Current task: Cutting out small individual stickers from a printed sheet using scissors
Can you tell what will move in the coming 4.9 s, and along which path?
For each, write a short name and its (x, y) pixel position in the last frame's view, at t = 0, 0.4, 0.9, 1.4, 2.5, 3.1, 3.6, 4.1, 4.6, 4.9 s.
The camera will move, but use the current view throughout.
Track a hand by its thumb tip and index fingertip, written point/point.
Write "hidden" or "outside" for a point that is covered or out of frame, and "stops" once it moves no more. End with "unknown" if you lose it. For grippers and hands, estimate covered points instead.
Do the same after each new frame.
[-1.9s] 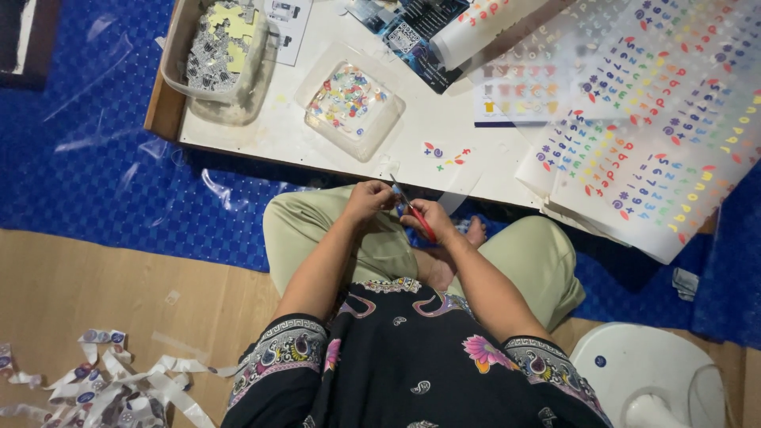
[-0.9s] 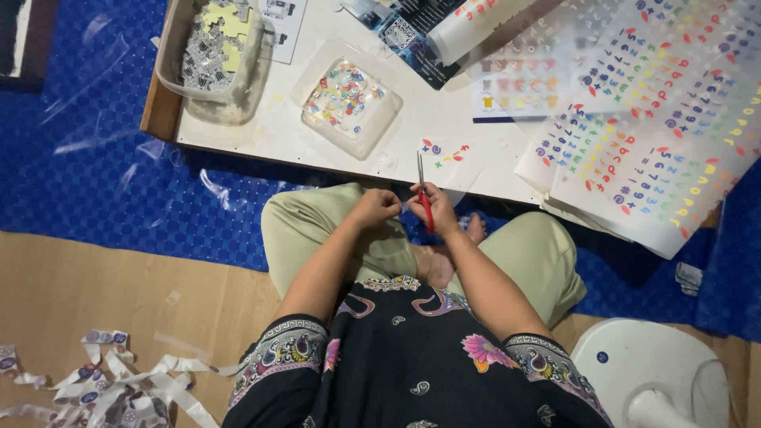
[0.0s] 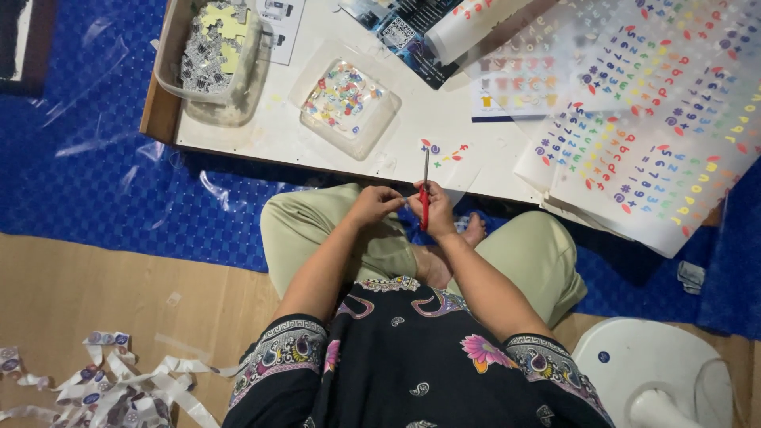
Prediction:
red-handled scissors: (424, 194) (417, 199) (407, 208) (408, 209) (419, 202) (426, 192) (426, 192) (410, 208) stops
small clear sticker piece: (405, 200) (393, 185) (393, 189) (394, 190) (406, 210) (404, 199) (404, 201) (393, 191) stops
left hand: (400, 203)/(400, 202) (389, 186)/(389, 189) (387, 185)/(385, 187) (389, 187)/(388, 188) (402, 214)/(401, 217) (398, 196)/(399, 196) (400, 200)/(401, 202) (387, 183)/(387, 187) stops
right hand: (409, 201)/(415, 185) (403, 206)/(406, 197) (393, 219)/(396, 210) (394, 219)/(398, 211) (406, 213)/(408, 197) (410, 204)/(415, 187) (407, 203)/(414, 188) (397, 217)/(402, 216) stops

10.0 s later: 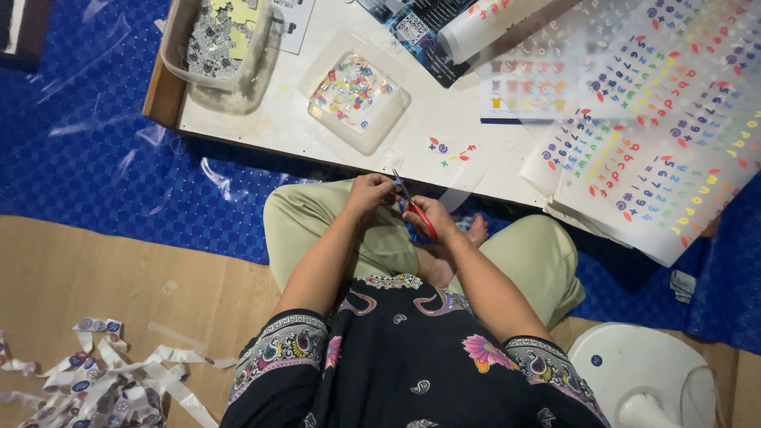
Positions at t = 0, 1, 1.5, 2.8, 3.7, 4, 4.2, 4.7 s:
right hand: (400, 214)/(404, 211) (402, 219)/(406, 215) (405, 218)/(407, 216) (404, 219)/(407, 215) (410, 222)/(414, 218) stops

